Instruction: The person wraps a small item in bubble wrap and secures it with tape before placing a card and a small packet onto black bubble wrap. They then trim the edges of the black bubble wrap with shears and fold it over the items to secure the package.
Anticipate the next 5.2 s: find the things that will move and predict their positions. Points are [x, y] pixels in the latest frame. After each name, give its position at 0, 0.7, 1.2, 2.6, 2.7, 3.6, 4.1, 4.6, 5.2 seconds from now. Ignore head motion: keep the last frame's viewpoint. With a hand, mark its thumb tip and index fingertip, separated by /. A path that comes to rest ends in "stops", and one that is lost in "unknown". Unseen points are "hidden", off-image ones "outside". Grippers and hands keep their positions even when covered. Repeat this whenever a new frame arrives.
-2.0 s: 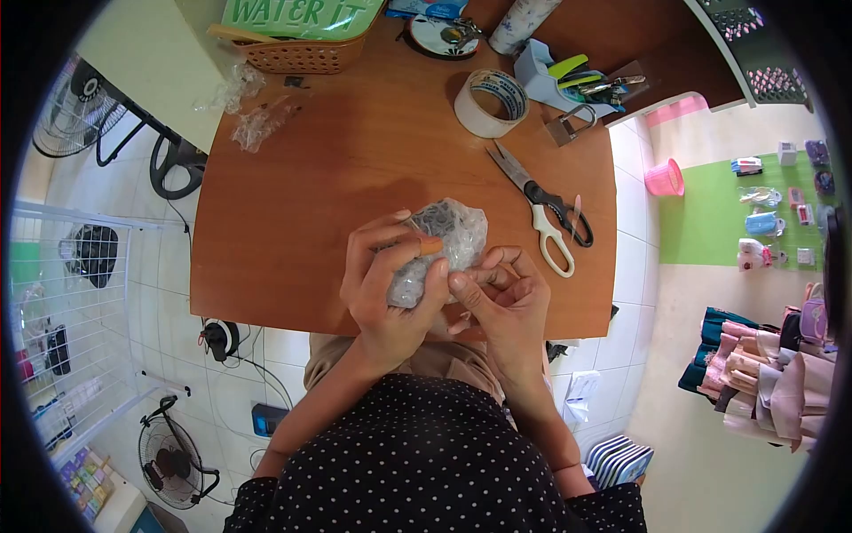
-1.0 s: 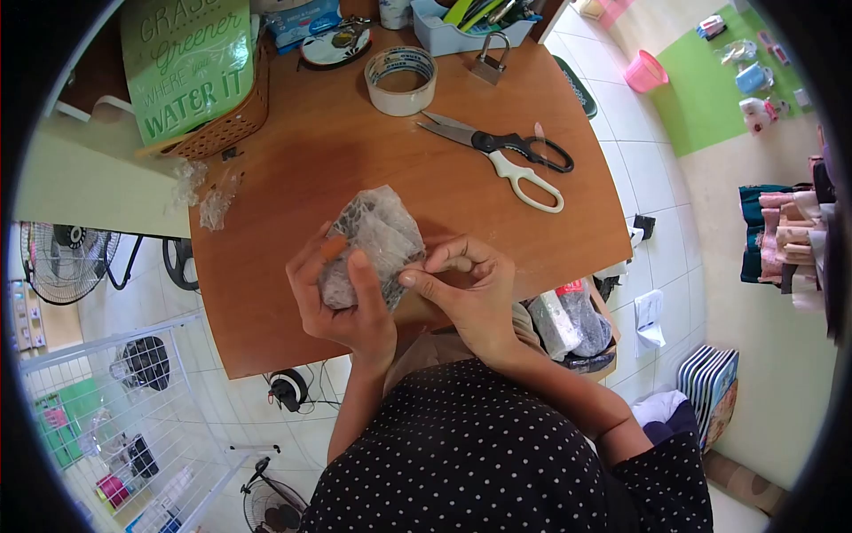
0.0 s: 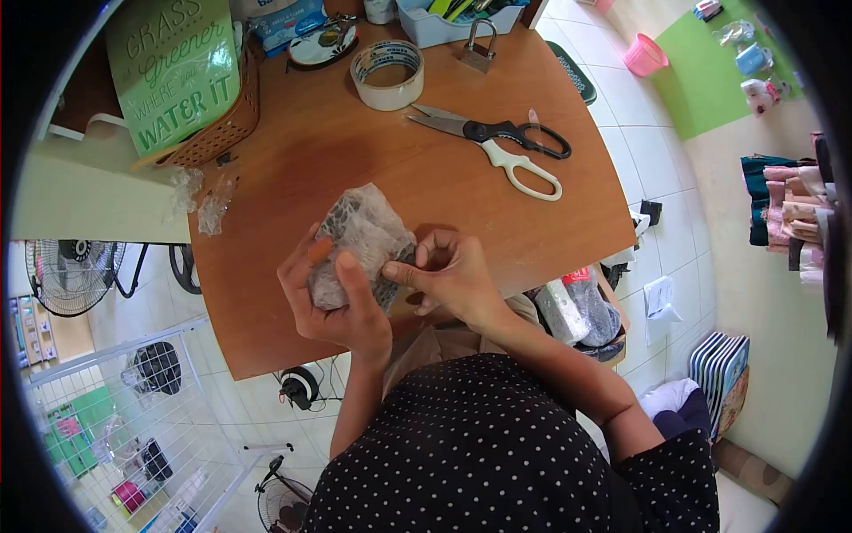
small package in clear bubble wrap: [361, 248] [345, 248] [396, 256] [535, 283] [530, 283] [508, 291] [594, 336] [586, 333] [506, 282]
open cardboard box of wrapped goods: [582, 314] [582, 314] [582, 314] [559, 314] [558, 314] [558, 318] [563, 311] stops
left hand: [341, 253]/[325, 243] [320, 250]/[306, 241] [354, 230]/[346, 216] [553, 228]/[530, 216] [547, 230]/[525, 217] [521, 230]/[505, 218] [612, 312]/[600, 297] [603, 323]/[595, 298] [496, 228]/[488, 210]
right hand: [389, 270]/[422, 269] [373, 248]/[364, 195] [412, 222]/[398, 185] [565, 362]/[560, 366] [565, 360]/[559, 364] [563, 365]/[562, 366] [621, 336]/[610, 328] [612, 340]/[580, 298] [604, 322]/[607, 316]

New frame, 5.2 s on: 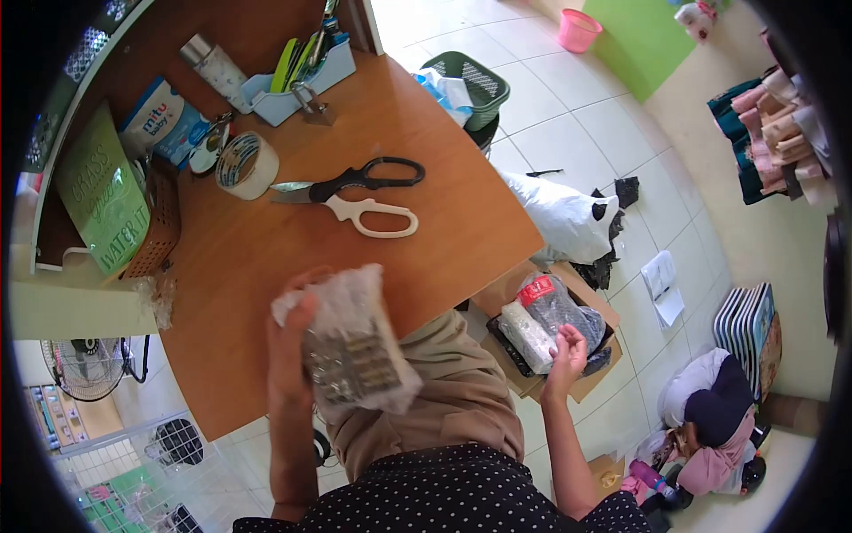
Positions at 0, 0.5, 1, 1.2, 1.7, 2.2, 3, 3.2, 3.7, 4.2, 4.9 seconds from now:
small package in clear bubble wrap: [351, 340] [448, 352] [555, 123] [501, 73] [471, 88] [481, 86] stops
left hand: [300, 296]/[317, 274] [457, 300]/[452, 268] [405, 298]/[400, 258] [406, 287]/[412, 261] [402, 288]/[409, 256] [407, 283]/[411, 260] [281, 319]/[283, 301] [260, 322]/[263, 303] [258, 321]/[259, 305] [261, 319]/[264, 305] [480, 254]/[487, 225]
right hand: [559, 338]/[564, 329] [531, 347]/[539, 282] [568, 119]/[561, 97] [506, 70]/[513, 62] [472, 90]/[475, 73] [473, 44]/[480, 20] unknown

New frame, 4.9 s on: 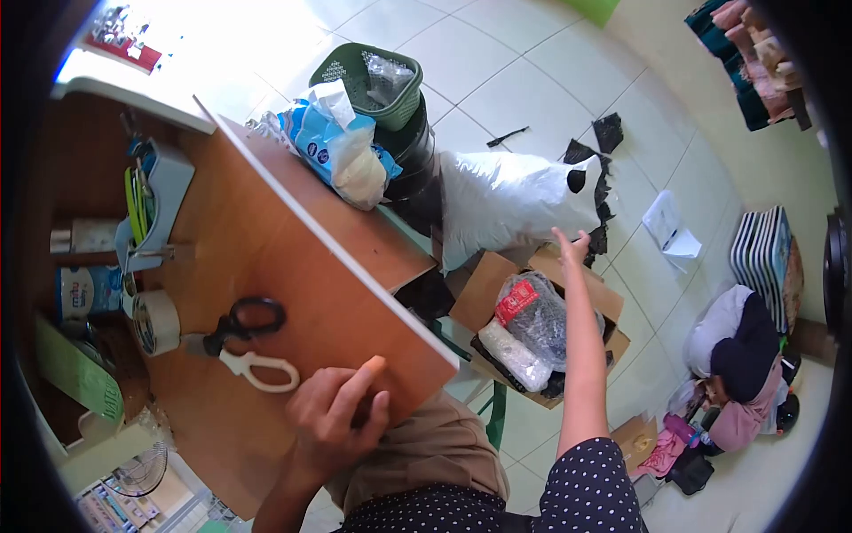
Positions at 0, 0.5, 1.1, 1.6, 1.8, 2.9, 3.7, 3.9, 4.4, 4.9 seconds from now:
black bubble wrap sheet: [421, 211] [421, 211] [421, 211] [422, 207] [447, 206] [223, 430] [205, 422] stops
black and white shears: [237, 346] [237, 346] [237, 346] [237, 346] [237, 346] [222, 336] stops
large white plastic bag: [516, 197] [506, 193] [503, 166] [503, 166] [503, 166] hidden hidden hidden hidden hidden
left hand: [377, 394]/[373, 363] [391, 374]/[375, 343] [402, 368]/[383, 365] [407, 369]/[397, 346] [404, 367]/[383, 332] [204, 452]/[169, 440] [192, 434]/[161, 428] [191, 436]/[158, 430] [198, 447]/[154, 427] [244, 495]/[218, 477]
right hand: [551, 228]/[581, 230] [554, 199]/[570, 194] [401, 234]/[406, 236] [415, 219]/[417, 221] [459, 209]/[461, 201] [239, 397]/[209, 368] unknown

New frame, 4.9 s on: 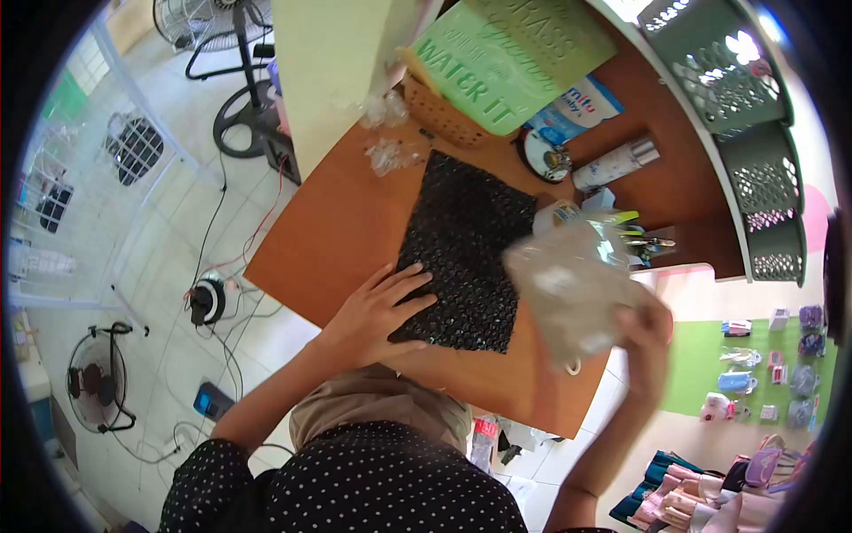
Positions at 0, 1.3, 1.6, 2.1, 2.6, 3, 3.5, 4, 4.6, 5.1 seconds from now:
clear case with pink card: hidden hidden [790, 137] [734, 111] [774, 88] hidden [467, 307] [457, 307] [456, 308] [466, 299]
green perforated plastic basket: [719, 69] [746, 75] [762, 97] [758, 97] [757, 96] [717, 66] [711, 56] stops
flat clear plastic packet: [575, 286] hidden [786, 139] hidden hidden hidden hidden hidden hidden hidden
right hand: [655, 324]/[643, 289] [767, 146]/[765, 150] [772, 145]/[778, 139] [705, 126]/[690, 60] [738, 76]/[732, 38] unknown

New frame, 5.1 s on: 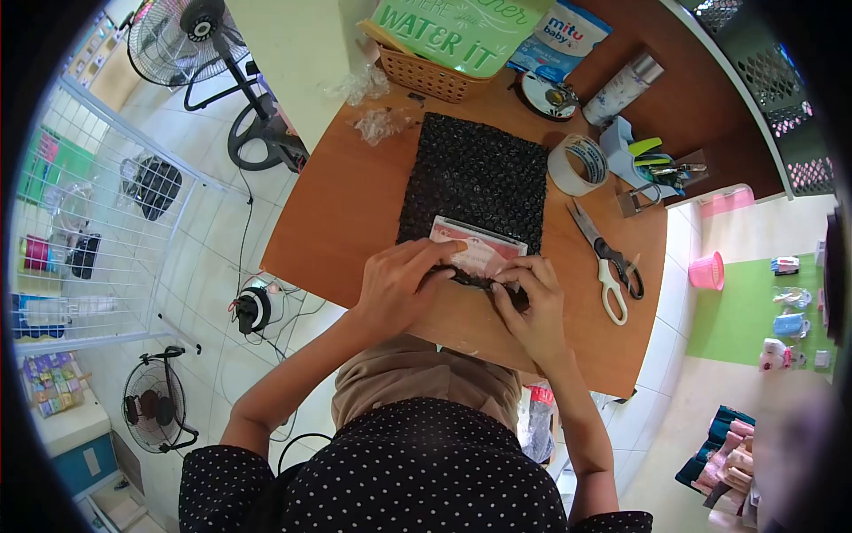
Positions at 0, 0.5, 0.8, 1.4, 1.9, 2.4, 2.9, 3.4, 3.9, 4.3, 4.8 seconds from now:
black bubble wrap sheet: [474, 203] [475, 198] [471, 196] [487, 222] stops
clear case with pink card: [478, 249] [479, 249] [488, 250] [501, 267] stops
crumpled wad of clear tape: [363, 83] [363, 83] [363, 83] [349, 79] [351, 143] [415, 261] [424, 280] [421, 259] [430, 239] [428, 234] [359, 130]
twisted strip of clear tape: hidden hidden hidden hidden hidden hidden hidden [438, 183] [477, 183] [498, 187] [565, 218]
left hand: [446, 276]/[461, 249] [454, 261]/[472, 231] [463, 272]/[471, 237] [444, 258]/[452, 233] [354, 151]/[338, 123] [424, 239]/[432, 213] [441, 269]/[439, 249] [423, 235]/[427, 236] [452, 256]/[410, 219] [440, 255]/[391, 226] [359, 145]/[334, 130]
right hand: [500, 288]/[503, 281] [502, 284]/[501, 273] [494, 236]/[492, 227] [363, 83]/[359, 67] [384, 160]/[387, 155] [394, 213]/[398, 183] [395, 216]/[395, 188] [446, 154]/[447, 154] [499, 151]/[495, 150] [528, 156]/[527, 155] [617, 170]/[611, 167]

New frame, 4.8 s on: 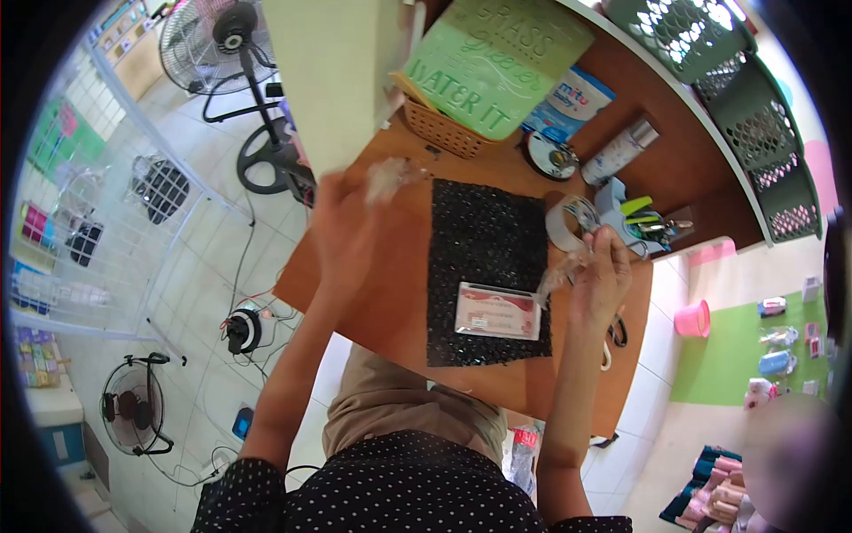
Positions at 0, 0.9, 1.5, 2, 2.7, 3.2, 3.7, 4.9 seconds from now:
black and white shears: [611, 333] [611, 333] [611, 333] [596, 305] [630, 354] [543, 385] [576, 369] [596, 312]
crumpled wad of clear tape: [386, 180] [409, 135] stops
twisted strip of clear tape: [559, 273] [553, 314] [528, 280] [486, 269] [531, 265] [560, 287] [556, 275] [584, 266]
left hand: [384, 194]/[363, 177] [409, 158]/[401, 143] [519, 307]/[511, 261] [474, 284]/[469, 239] [502, 298]/[477, 230] [520, 318]/[503, 240] [554, 316]/[544, 237] [507, 317]/[489, 244]
right hand: [608, 232]/[602, 229] [594, 267]/[591, 256] [525, 298]/[521, 293] [601, 328]/[611, 317] [611, 380]/[604, 365] [532, 435]/[542, 415] [568, 413]/[562, 405] [601, 265]/[602, 264]

